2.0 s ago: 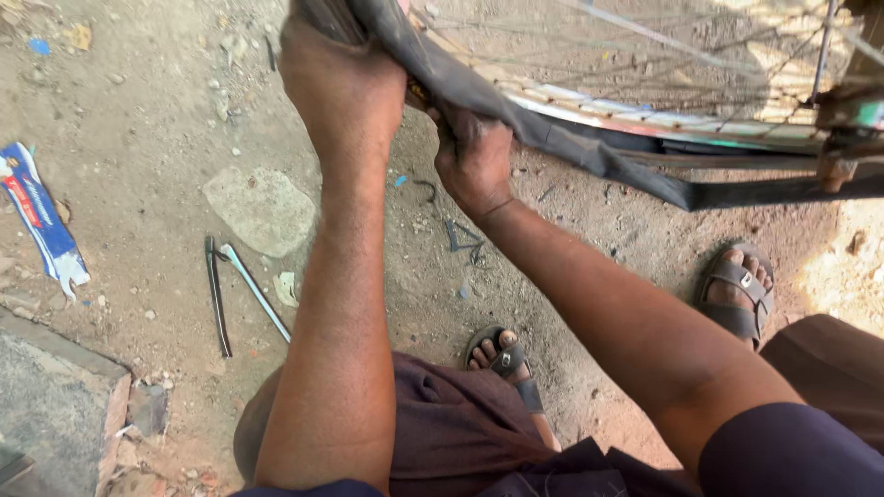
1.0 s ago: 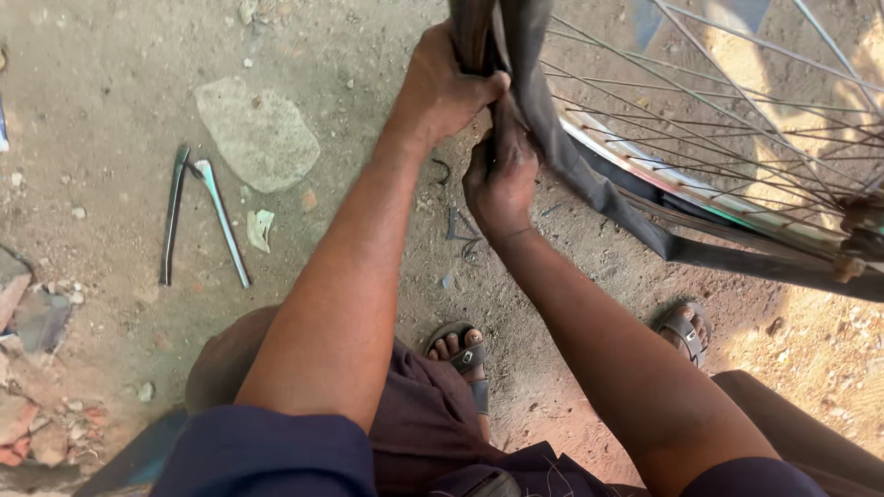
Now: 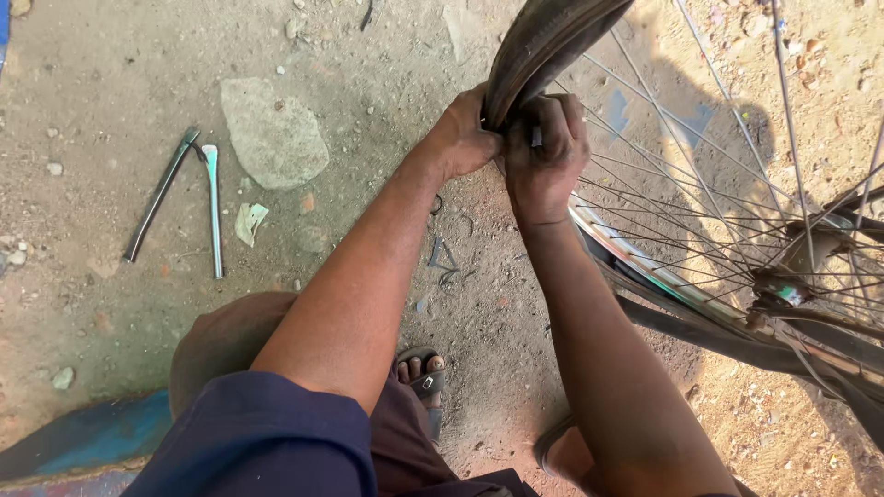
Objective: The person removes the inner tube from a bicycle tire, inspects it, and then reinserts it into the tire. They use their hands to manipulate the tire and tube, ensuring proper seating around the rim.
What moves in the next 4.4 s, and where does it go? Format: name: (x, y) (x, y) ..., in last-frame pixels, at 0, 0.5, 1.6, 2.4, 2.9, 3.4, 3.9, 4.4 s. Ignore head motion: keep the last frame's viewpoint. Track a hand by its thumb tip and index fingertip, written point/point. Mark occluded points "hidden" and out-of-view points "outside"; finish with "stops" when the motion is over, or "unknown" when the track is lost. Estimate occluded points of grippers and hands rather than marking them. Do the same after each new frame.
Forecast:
spoked bicycle wheel with tire: (704, 193) (707, 200) (679, 207) (671, 190) (699, 169) (754, 172) (704, 171) (679, 164)
long black inner tube: (628, 306) (575, 248) (575, 258) (576, 247) (589, 246) (611, 261) (582, 251) (595, 268)
left hand: (509, 144)/(512, 99) (506, 143)/(509, 103) (487, 158)/(493, 126) (489, 102)/(480, 71) (511, 56)/outside outside (546, 0)/outside outside
right hand: (522, 121)/(524, 113) (513, 149)/(524, 56) (511, 186)/(502, 165) (485, 187)/(502, 132) (479, 149)/(490, 94) (500, 168)/(491, 87) (488, 175)/(484, 108) (504, 207)/(502, 181)

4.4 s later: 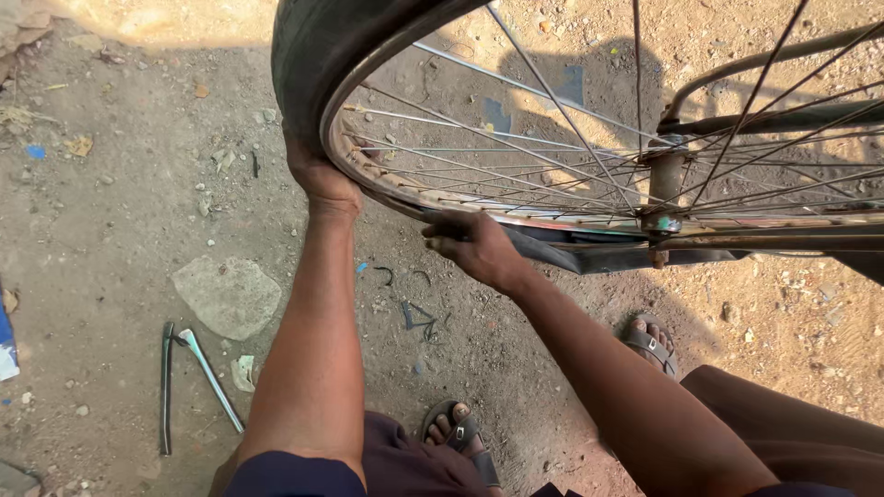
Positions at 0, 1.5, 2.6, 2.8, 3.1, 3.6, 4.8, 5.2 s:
spoked bicycle wheel with tire: (566, 131) (569, 166) (559, 172) (556, 181) (557, 187) (508, 205) (549, 208) (551, 188)
long black inner tube: (552, 254) (544, 231) (562, 251) (550, 252) (556, 257) (546, 253) (553, 286) (497, 298)
left hand: (289, 116)/(309, 88) (421, 211)/(399, 196) (352, 180)/(279, 162) (356, 192)/(282, 156) (372, 177)/(297, 134) (297, 63)/(308, 60) (330, 84)/(350, 96) (279, 190)/(271, 167)
right hand: (445, 246)/(434, 224) (522, 286)/(528, 279) (423, 253)/(391, 208) (401, 256)/(377, 214) (404, 240)/(373, 200) (360, 208)/(376, 169) (761, 242)/(682, 262) (653, 261)/(576, 244)

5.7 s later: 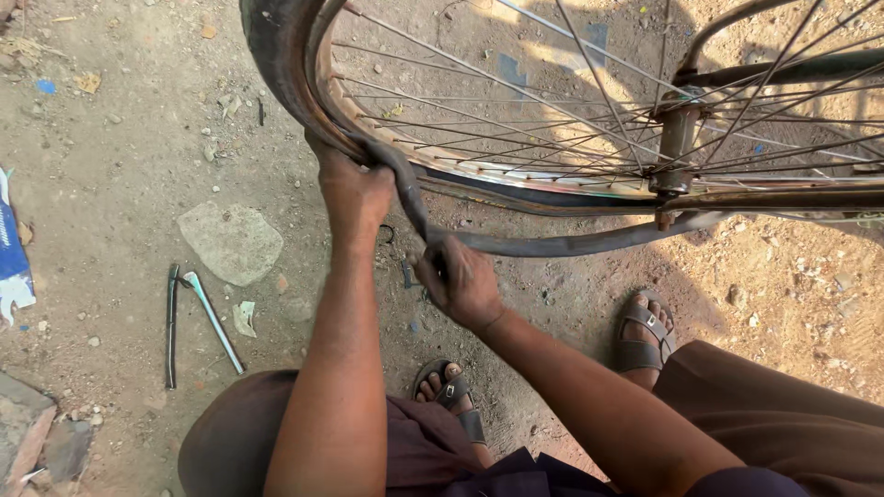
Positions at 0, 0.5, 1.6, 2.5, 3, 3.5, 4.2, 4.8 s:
spoked bicycle wheel with tire: (552, 104) (550, 114) (554, 162) stops
long black inner tube: (477, 243) (527, 226) (498, 240) (490, 232) (456, 209) (516, 266) stops
wide black rubber piece: hidden hidden (432, 282) (367, 248) (400, 227) (436, 226) (384, 222) (383, 219)
small curled black rubber piece: hidden hidden (439, 203) (462, 200) (454, 301) (454, 301) (502, 286) (384, 318)
left hand: (387, 157)/(332, 116) (371, 127)/(337, 84) (395, 166)/(375, 176) (378, 220)/(369, 200) (396, 226)/(382, 200) (421, 223)/(403, 185) (360, 216)/(365, 175) (359, 201)/(350, 175)
right hand: (411, 263)/(429, 256) (424, 165)/(434, 163) (481, 225)/(465, 215) (515, 200)/(504, 196) (453, 238)/(455, 221) (482, 212)/(467, 209) (506, 283)/(530, 282) (437, 326)/(431, 313)

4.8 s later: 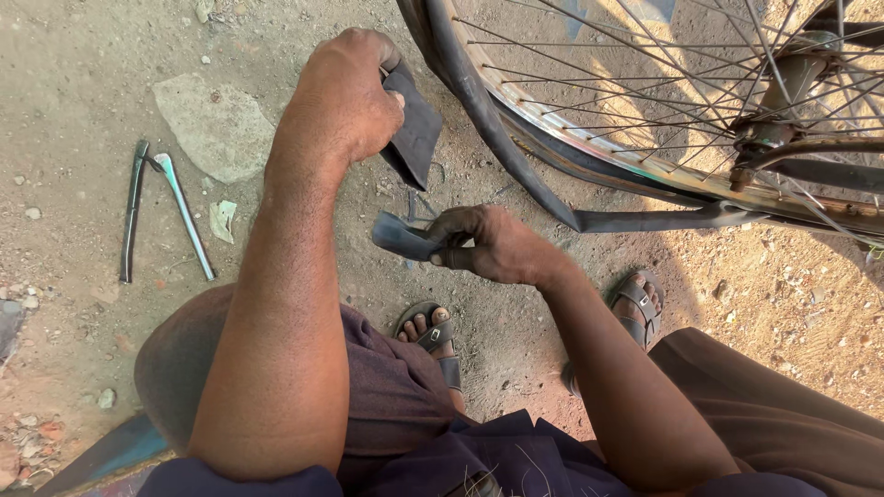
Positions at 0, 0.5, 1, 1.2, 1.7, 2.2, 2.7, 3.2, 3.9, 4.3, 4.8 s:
spoked bicycle wheel with tire: (663, 97) (663, 97) (663, 97) (663, 97) (663, 97) (663, 97) (636, 80) (640, 60) (643, 48) (642, 44) (631, 51)
long black inner tube: (552, 204) (552, 204) (552, 204) (552, 204) (552, 204) (552, 204) (592, 172) (600, 160) (596, 139) (593, 144) (578, 146)
wide black rubber piece: (412, 131) (420, 176) (427, 135) (435, 129) (439, 152) (395, 212) (488, 103) (481, 101) (435, 95) (418, 68) (414, 87)
small curled black rubber piece: (405, 237) (440, 141) (439, 187) (487, 149) (472, 126) (412, 174) (515, 90) (507, 91) (459, 80) (444, 69) (425, 55)
left hand: (390, 103)/(385, 70) (418, 117)/(411, 89) (435, 116)/(433, 91) (425, 105)/(420, 90) (451, 101)/(456, 86) (469, 40)/(480, 26) (442, 72)/(421, 68) (426, 86)/(425, 81) outside outside outside
right hand: (446, 262)/(441, 248) (444, 201)/(455, 175) (438, 206)/(441, 173) (474, 170)/(478, 159) (462, 182)/(465, 136) (438, 204)/(409, 175) (513, 117)/(514, 89) (512, 110)/(507, 86) (463, 118)/(460, 69) (434, 114)/(449, 62) (425, 126)/(445, 77)

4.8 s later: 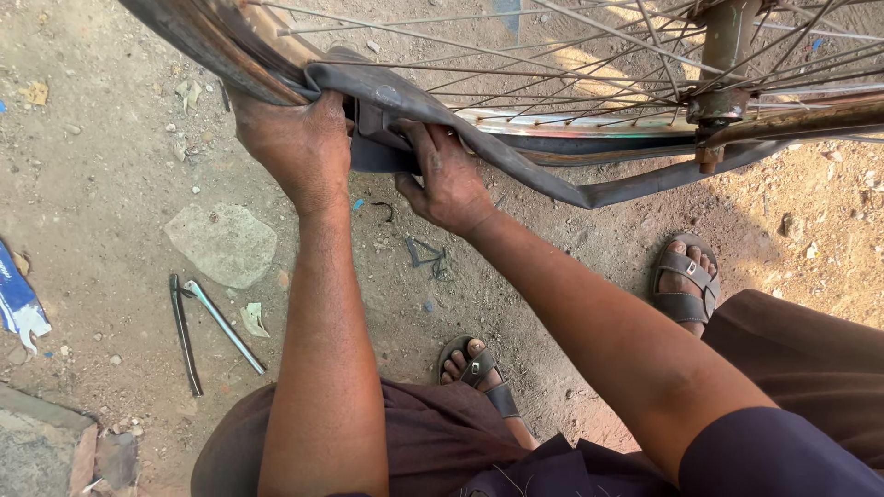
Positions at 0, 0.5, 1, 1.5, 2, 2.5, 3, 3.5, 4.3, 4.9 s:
spoked bicycle wheel with tire: (546, 69) (550, 79) (564, 80) (565, 83) (568, 87) (569, 85) (562, 95) (548, 104) (564, 77) (584, 62)
long black inner tube: (532, 177) (507, 178) (520, 172) (529, 189) (526, 176) (523, 176) (481, 206) (458, 212) (554, 194) (578, 217)
wide black rubber piece: (378, 146) (372, 164) (382, 159) (399, 179) (397, 119) (379, 122) hidden hidden hidden hidden
small curled black rubber piece: (373, 119) (392, 133) (410, 146) (427, 165) (443, 185) (460, 205) stops
left hand: (334, 67)/(261, 56) (337, 72)/(264, 49) (390, 174)/(336, 108) (386, 159)/(385, 140) (362, 108)/(316, 75) (347, 108)/(310, 69) (289, 100)/(234, 37) (307, 107)/(239, 39) (270, 68)/(167, 47) outside
right hand: (403, 177)/(404, 125) (390, 170)/(400, 148) (404, 135)/(415, 117) (417, 217)/(410, 150) (417, 146)/(415, 121) (399, 143)/(393, 129) (348, 155)/(337, 113) (350, 142)/(348, 113) (375, 195)/(347, 120) (344, 194)/(330, 106)

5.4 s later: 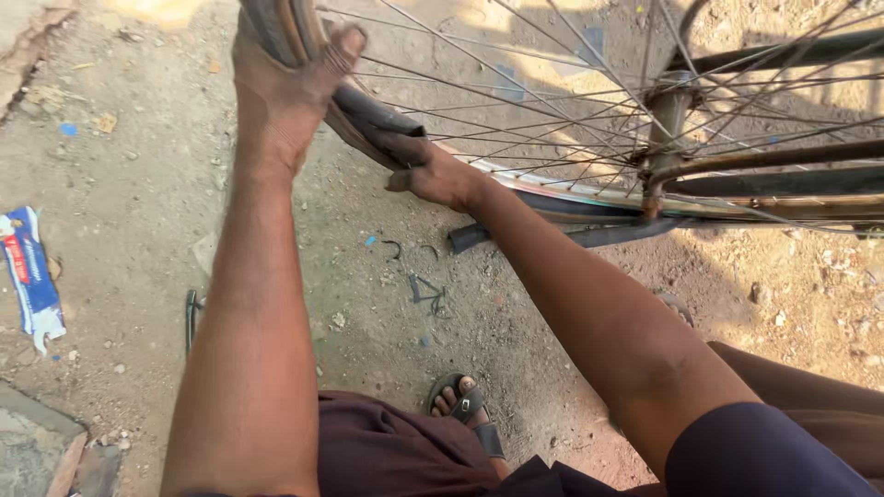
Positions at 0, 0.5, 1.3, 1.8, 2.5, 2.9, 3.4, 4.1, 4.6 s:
spoked bicycle wheel with tire: (559, 104) (552, 122) (577, 134) (585, 134) (592, 127) (599, 120) (592, 130) (565, 87) (595, 110)
long black inner tube: (580, 239) (493, 224) (481, 186) (513, 244) (503, 226) (542, 237) (570, 241) (500, 231) (486, 231)
small curled black rubber piece: (468, 237) (463, 232) (455, 223) (438, 193) (405, 175) hidden hidden hidden hidden
left hand: (381, 59)/outside (370, 153)/(284, 103) (382, 136)/(319, 105) (374, 140)/(304, 98) (384, 139)/(319, 101) (392, 139)/(328, 101) (403, 141)/(327, 99) (421, 143)/(359, 73) (395, 134)/(333, 98)
right hand: (381, 189)/(369, 133) (403, 196)/(380, 148) (466, 235)/(472, 225) (428, 206)/(449, 182) (418, 177)/(412, 155) (411, 152)/(411, 143) (383, 145)/(368, 136) (428, 139)/(423, 140) (401, 208)/(399, 169)

